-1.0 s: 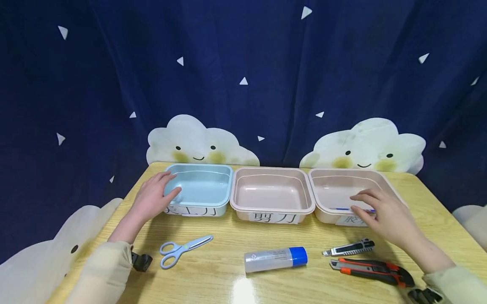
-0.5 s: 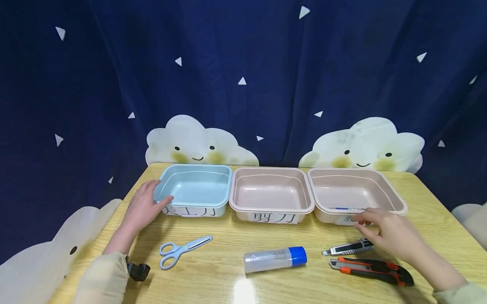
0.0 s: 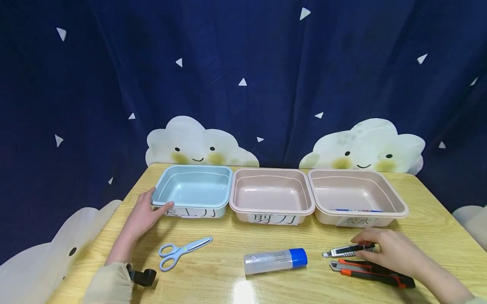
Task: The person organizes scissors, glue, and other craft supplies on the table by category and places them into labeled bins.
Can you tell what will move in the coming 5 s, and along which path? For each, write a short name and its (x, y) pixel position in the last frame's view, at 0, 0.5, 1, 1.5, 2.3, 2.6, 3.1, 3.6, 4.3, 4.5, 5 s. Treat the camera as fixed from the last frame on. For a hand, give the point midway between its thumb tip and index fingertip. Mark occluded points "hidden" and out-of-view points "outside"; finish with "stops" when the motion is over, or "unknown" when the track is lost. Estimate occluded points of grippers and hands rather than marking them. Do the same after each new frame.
small black and silver utility knife: (348, 251) (349, 251) (348, 250) (347, 249) (328, 241) (312, 235) (277, 219) (252, 204) (229, 191) (220, 189) (204, 188)
right hand: (355, 249) (354, 256) (353, 251) (357, 249) (338, 244) (323, 238) (290, 220) (266, 206) (242, 194) (235, 192) (216, 190)

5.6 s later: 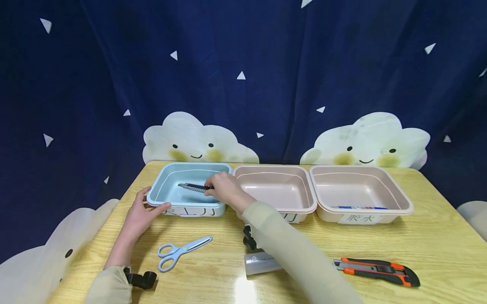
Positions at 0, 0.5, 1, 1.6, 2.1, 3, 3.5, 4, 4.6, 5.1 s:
right hand: (207, 191) (208, 192) (209, 192) (209, 188) (209, 185) (230, 185) (267, 195) (308, 207) (337, 231) (352, 265)

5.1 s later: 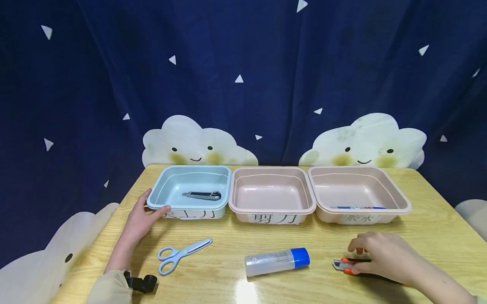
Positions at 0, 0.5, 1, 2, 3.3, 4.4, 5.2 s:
large orange and black utility knife: (371, 269) (375, 270) (374, 268) (355, 240) (303, 212) (247, 200) (220, 198)
right hand: (352, 264) (363, 277) (377, 274) (360, 247) (307, 213) (255, 199) (231, 197)

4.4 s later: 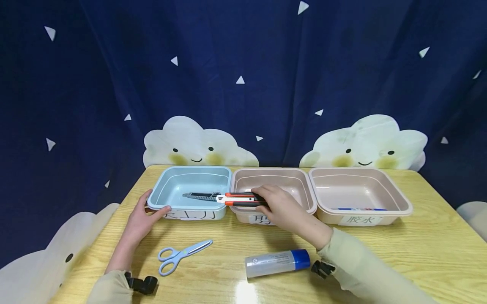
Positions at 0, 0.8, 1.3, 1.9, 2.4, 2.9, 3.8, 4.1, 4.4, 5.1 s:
large orange and black utility knife: (248, 199) (221, 198) (212, 195) (202, 194) (196, 192) (192, 194) (198, 199) (199, 199) (199, 200) (197, 202)
right hand: (255, 199) (231, 197) (220, 195) (207, 195) (202, 192) (196, 193) (202, 198) (202, 199) (204, 200) (206, 193)

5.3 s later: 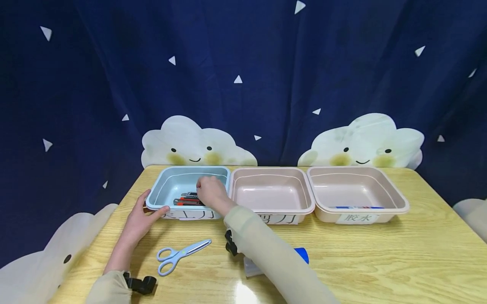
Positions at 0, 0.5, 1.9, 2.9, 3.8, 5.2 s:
light blue scissors: (180, 254) (180, 254) (181, 253) (183, 250) (211, 226) (256, 187)
right hand: (201, 188) (193, 198) (200, 250) (206, 245) (232, 222) (273, 186)

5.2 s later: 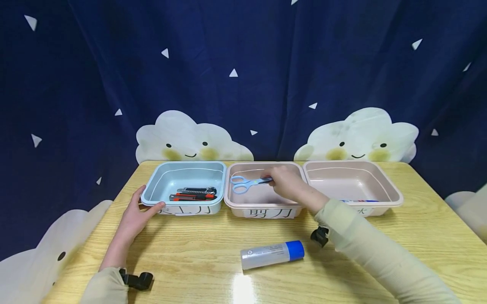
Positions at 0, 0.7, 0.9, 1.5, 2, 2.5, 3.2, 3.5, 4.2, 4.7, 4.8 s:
light blue scissors: (252, 182) (260, 184) (260, 183) (260, 190) stops
right hand: (269, 181) (277, 183) (276, 183) (274, 188) (275, 190) (274, 190) (271, 198) (270, 205) (266, 243) (262, 257) (262, 258)

